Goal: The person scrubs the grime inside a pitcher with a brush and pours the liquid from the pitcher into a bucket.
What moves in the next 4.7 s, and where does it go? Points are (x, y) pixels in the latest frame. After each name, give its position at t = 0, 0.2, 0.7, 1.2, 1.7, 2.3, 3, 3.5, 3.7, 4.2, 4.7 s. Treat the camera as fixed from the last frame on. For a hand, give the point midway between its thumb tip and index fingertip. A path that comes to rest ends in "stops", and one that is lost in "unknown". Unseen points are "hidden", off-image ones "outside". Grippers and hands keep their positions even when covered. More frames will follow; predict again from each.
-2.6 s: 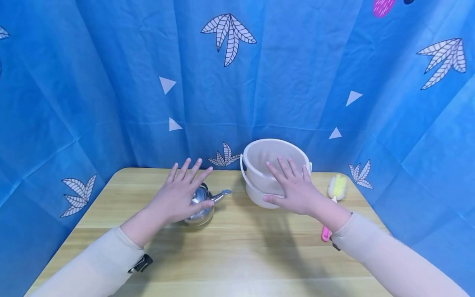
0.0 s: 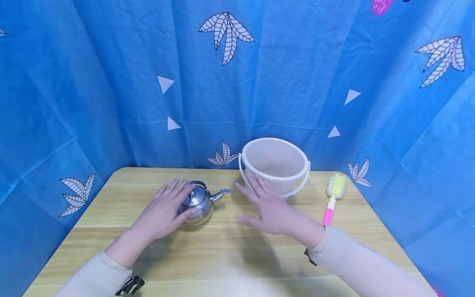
left hand: (191, 198) (189, 198) (181, 195) (177, 192) (173, 193) stops
right hand: (234, 202) (231, 203) (223, 204) (217, 205) (209, 204) (199, 201) (193, 199) (190, 197) (188, 197) stops

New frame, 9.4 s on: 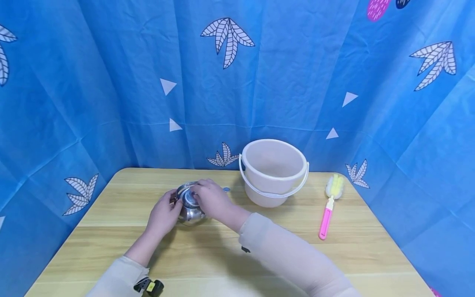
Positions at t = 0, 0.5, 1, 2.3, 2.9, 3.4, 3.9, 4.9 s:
round steel teapot lid with knob: (194, 196) (198, 198) (202, 203) (225, 214) (236, 220) (246, 224) (257, 231) (272, 244)
right hand: (189, 193) (194, 196) (197, 201) (220, 213) (232, 219) (241, 224) (253, 231) (268, 245)

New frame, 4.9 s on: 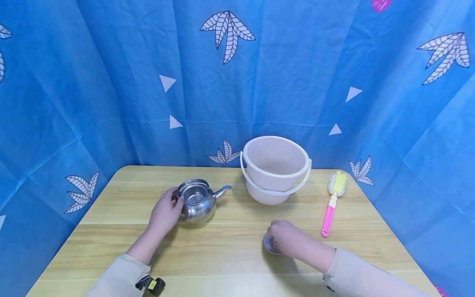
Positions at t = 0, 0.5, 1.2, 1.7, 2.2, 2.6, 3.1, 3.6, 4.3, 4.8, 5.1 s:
round steel teapot lid with knob: (273, 243) (279, 247) (282, 250) stops
right hand: (269, 244) (274, 246) (279, 249) (280, 249) (280, 250) (279, 248) (275, 242) (270, 235) (254, 225) (242, 216) (234, 211)

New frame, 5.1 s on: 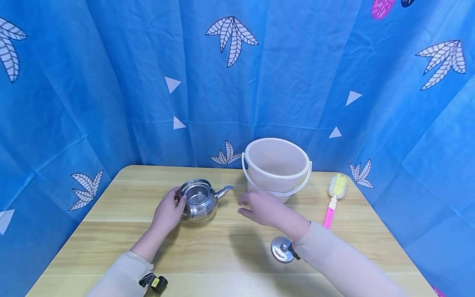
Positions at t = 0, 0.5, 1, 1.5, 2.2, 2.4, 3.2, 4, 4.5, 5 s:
right hand: (235, 211) (227, 205) (216, 200) (206, 198) (199, 199) (197, 200) (191, 202) (189, 205) stops

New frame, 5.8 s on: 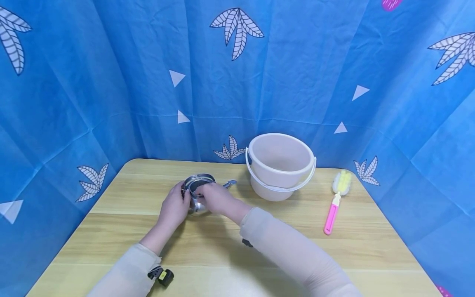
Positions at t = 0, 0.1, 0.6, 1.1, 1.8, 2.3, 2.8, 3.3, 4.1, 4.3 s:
perforated steel tea strainer basket: (199, 189) (199, 189) (199, 188) (200, 187) (201, 185) (201, 184) (203, 184) (207, 187) (215, 193) (217, 193)
right hand: (192, 200) (192, 200) (193, 199) (194, 199) (194, 192) (193, 191) (196, 191) (202, 193) (210, 201) (213, 203)

